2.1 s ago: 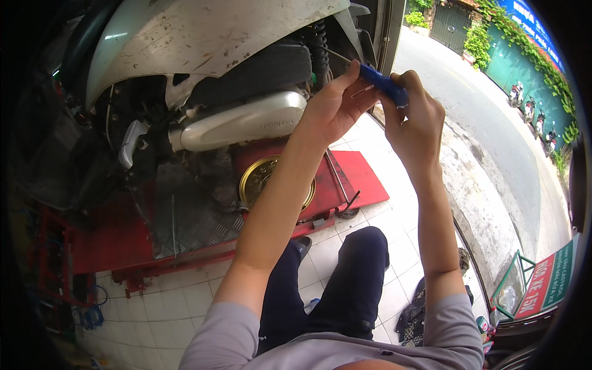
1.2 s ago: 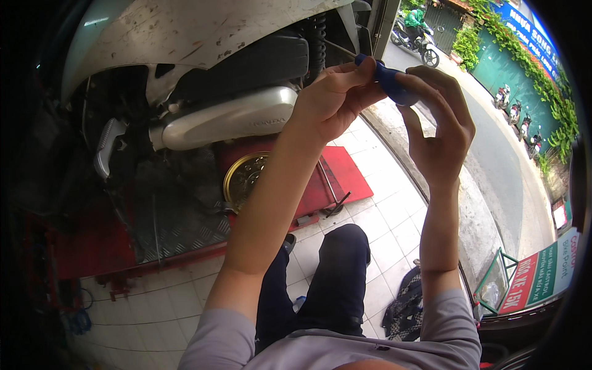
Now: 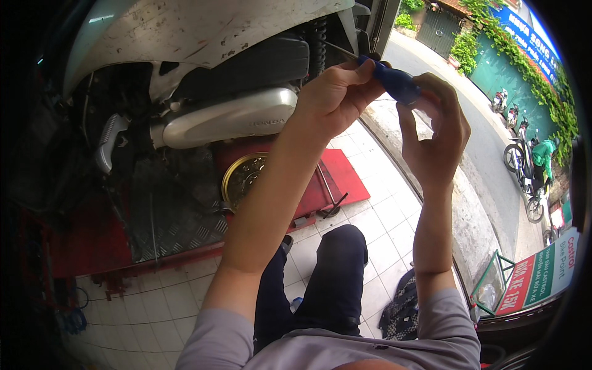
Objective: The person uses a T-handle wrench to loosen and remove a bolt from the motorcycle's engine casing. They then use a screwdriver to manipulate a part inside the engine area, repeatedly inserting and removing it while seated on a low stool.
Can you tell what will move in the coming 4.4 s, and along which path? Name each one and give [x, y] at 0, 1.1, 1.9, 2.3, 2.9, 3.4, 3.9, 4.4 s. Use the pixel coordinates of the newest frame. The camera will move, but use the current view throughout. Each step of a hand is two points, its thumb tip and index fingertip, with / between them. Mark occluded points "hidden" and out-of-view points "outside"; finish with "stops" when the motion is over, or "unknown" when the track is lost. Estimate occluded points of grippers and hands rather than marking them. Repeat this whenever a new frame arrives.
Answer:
blue-handled screwdriver: [377, 71] [380, 81] [377, 77] [382, 70] [382, 76] [388, 79] [386, 84] [386, 84]
left hand: [367, 58]/[380, 62] [368, 63]/[381, 72] [363, 68]/[373, 73] [368, 64]/[380, 69] [365, 65]/[377, 70] [352, 65]/[351, 67] [347, 30]/[324, 43] [349, 32]/[321, 36]
right hand: [400, 96]/[420, 78] [394, 108]/[407, 87] [399, 109]/[407, 81] [402, 101]/[406, 82] [400, 105]/[413, 81] [400, 91]/[412, 81] [398, 92]/[414, 85] [397, 97]/[415, 86]

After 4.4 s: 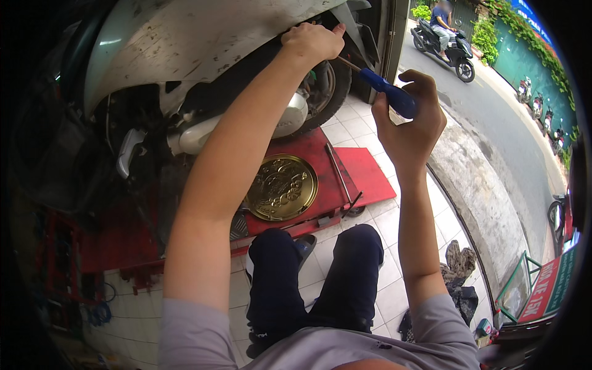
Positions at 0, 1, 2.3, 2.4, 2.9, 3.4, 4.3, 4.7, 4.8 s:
blue-handled screwdriver: [370, 77] [371, 83] [367, 86] [366, 85] [365, 88] [368, 91] [393, 192] [394, 215] [391, 213]
small dark screw: hidden hidden hidden hidden hidden hidden [309, 157] [296, 201] [290, 196]
left hand: [340, 28]/[316, 36] [339, 29]/[317, 33] [342, 35]/[318, 31] [342, 35]/[318, 32] [338, 36]/[315, 29] [340, 41]/[317, 33] [304, 158]/[312, 148] [299, 203]/[301, 196] [295, 201]/[296, 195]
right hand: [383, 88]/[401, 75] [397, 91]/[404, 84] [382, 93]/[393, 82] [381, 94]/[393, 83] [382, 96]/[393, 81] [381, 102]/[390, 87] [416, 190]/[414, 192] [411, 213]/[409, 215] [410, 213]/[407, 215]

